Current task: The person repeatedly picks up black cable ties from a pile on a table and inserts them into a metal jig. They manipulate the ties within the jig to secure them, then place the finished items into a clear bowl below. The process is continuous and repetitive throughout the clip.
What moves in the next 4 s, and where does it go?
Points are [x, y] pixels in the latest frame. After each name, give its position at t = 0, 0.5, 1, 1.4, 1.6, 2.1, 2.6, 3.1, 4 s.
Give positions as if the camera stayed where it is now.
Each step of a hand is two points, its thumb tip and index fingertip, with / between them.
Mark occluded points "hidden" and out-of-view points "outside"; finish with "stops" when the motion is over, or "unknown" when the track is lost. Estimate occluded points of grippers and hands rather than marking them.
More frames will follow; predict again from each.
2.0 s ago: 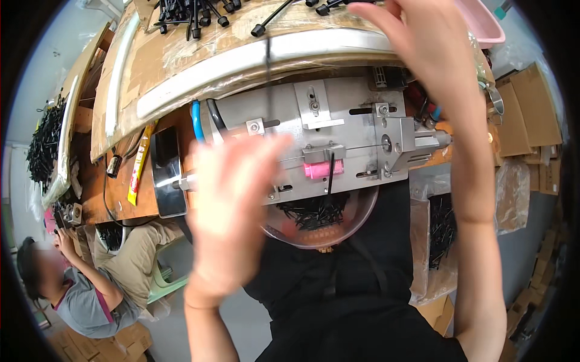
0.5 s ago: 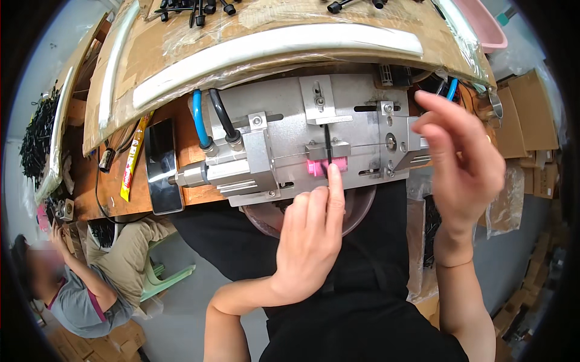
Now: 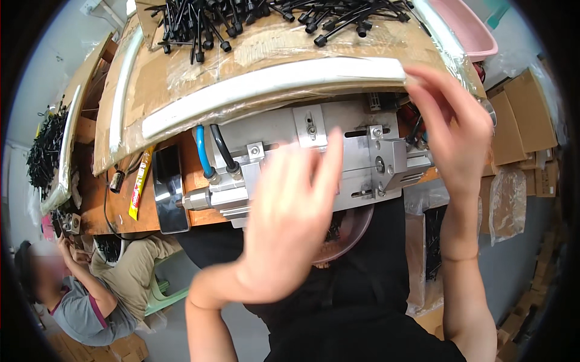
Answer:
black cable tie: hidden [271, 37] [258, 77] [324, 167] [312, 172] hidden hidden hidden hidden
black cable tie: hidden [298, 43] [298, 43] [298, 43] [298, 43] [295, 39] [327, 172] [322, 168] hidden
black cable tie: hidden [424, 11] [456, 32] [486, 59] [431, 182] [321, 182] hidden hidden hidden
left hand: [324, 182]/[332, 134] [280, 52]/[290, 40] [249, 154]/[255, 115] [319, 226]/[327, 184] [311, 229]/[316, 187] [264, 75]/[280, 54] [331, 231]/[334, 190] [328, 225]/[328, 186] [239, 30]/[235, 17]
right hand: [409, 88]/[411, 69] outside unknown

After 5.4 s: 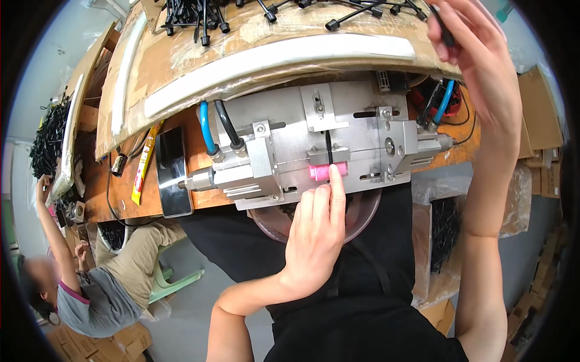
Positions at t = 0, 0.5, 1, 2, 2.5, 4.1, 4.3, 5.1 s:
black cable tie: [444, 29] [341, 166] [329, 164] hidden hidden hidden hidden hidden
black cable tie: [329, 149] [332, 174] hidden hidden hidden hidden hidden hidden
black cable tie: [266, 10] [269, 12] [271, 77] hidden hidden hidden hidden hidden
black cable tie: [352, 15] [352, 15] [352, 15] [329, 162] hidden hidden hidden hidden
black cable tie: hidden hidden [277, 17] [277, 11] [323, 152] hidden hidden hidden
black cable tie: hidden hidden hidden hidden hidden [308, 102] [330, 154] hidden
left hand: [324, 210]/[332, 164] [270, 18]/outside [290, 174]/[288, 104] [276, 16]/[284, 0] [317, 219]/[327, 172] [295, 183]/[305, 135] [325, 217]/[333, 173] [242, 44]/[248, 36]
right hand: [435, 8]/outside [339, 210]/[344, 187] [351, 169]/[341, 132] [333, 213]/[336, 176] outside outside outside [332, 210]/[331, 172]

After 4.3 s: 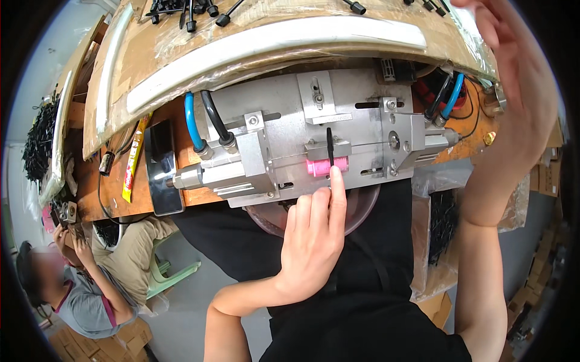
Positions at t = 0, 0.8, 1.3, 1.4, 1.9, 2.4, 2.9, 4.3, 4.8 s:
black cable tie: [231, 11] outside [332, 146] [329, 141] [322, 166] hidden hidden hidden hidden
black cable tie: [353, 5] [353, 5] [375, 8] [378, 8] [418, 34] [332, 158] hidden hidden hidden
black cable tie: hidden hidden hidden hidden [198, 11] [222, 21] [330, 145] hidden hidden
black cable tie: hidden hidden hidden hidden hidden hidden hidden [262, 31] [333, 142]
left hand: [323, 213]/[333, 168] [232, 27]/[239, 18] [320, 212]/[331, 168] [323, 208]/[333, 163] [204, 15]/[211, 4] [215, 35]/[228, 19] [324, 216]/[337, 166] [238, 117]/[244, 41] [328, 205]/[332, 165]

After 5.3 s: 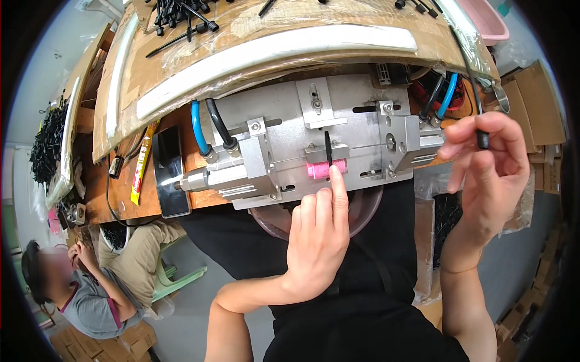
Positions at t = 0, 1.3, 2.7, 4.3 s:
black cable tie: hidden outside [331, 158] hidden
black cable tie: hidden hidden [198, 28] [330, 143]
left hand: [327, 208]/[331, 165] [235, 32]/[230, 23] [200, 31]/[189, 26] [333, 205]/[333, 162]
right hand: [482, 155]/[471, 111] outside [337, 213]/[332, 168] unknown

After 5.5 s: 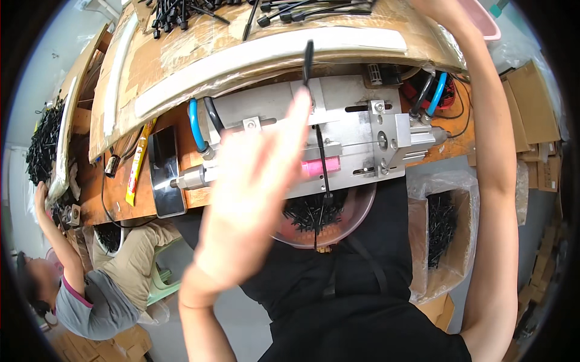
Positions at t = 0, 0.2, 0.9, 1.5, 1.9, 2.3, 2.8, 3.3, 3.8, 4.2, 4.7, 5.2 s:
black cable tie: [308, 65] [313, 153] [319, 178] hidden hidden hidden hidden hidden hidden hidden hidden hidden
black cable tie: hidden hidden hidden [313, 141] [319, 144] [320, 190] hidden hidden hidden hidden hidden hidden
black cable tie: hidden hidden hidden hidden hidden hidden [235, 59] [317, 144] hidden hidden hidden hidden
black cable tie: hidden hidden hidden hidden hidden hidden hidden hidden hidden [262, 56] [316, 146] [318, 185]
left hand: [280, 170]/[302, 103] [306, 220]/[313, 176] [292, 28]/[293, 17] [306, 208]/[313, 160] [314, 206]/[323, 160] [293, 16]/[275, 3] [251, 144]/[260, 98] [313, 210]/[319, 161] [279, 11]/outside [261, 143]/[272, 91] [313, 211]/[321, 163] [268, 22]/[270, 19]
right hand: outside outside [326, 212]/[328, 175] outside [442, 4]/[438, 4] [332, 208]/[328, 171] [339, 75]/[330, 48] [398, 21]/[386, 3] [327, 207]/[322, 174] [363, 129]/[340, 101] outside [326, 210]/[326, 176]

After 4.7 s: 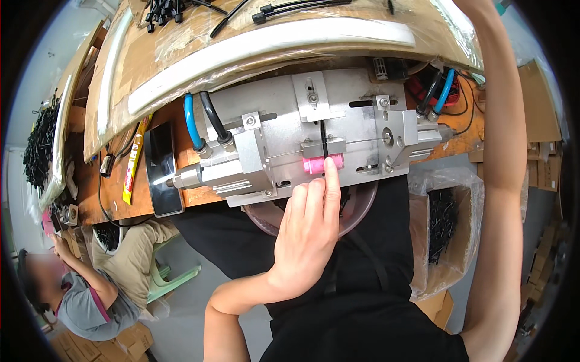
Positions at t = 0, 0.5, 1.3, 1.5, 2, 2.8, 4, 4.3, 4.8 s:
black cable tie: [324, 140] [325, 181] hidden hidden hidden hidden hidden hidden hidden
black cable tie: [299, 10] [301, 6] [317, 104] [323, 143] [334, 154] hidden hidden hidden hidden
black cable tie: hidden hidden [278, 5] [278, 5] [278, 5] [328, 144] hidden hidden hidden
black cable tie: hidden hidden hidden hidden hidden hidden [284, 22] [278, 44] [326, 139]
black cable tie: hidden hidden hidden hidden hidden hidden [370, 11] [343, 1] [464, 27]
left hand: [318, 208]/[329, 159] [279, 10]/[280, 6] [293, 192]/[314, 133] [316, 208]/[329, 163] [306, 110]/[327, 69] [319, 210]/[330, 165] [309, 28]/[271, 18] [283, 130]/[295, 98] [321, 206]/[333, 160]
right hand: outside [332, 206]/[334, 172] outside outside [356, 197]/[366, 160] outside [345, 196]/[331, 162] outside [459, 58]/[454, 37]

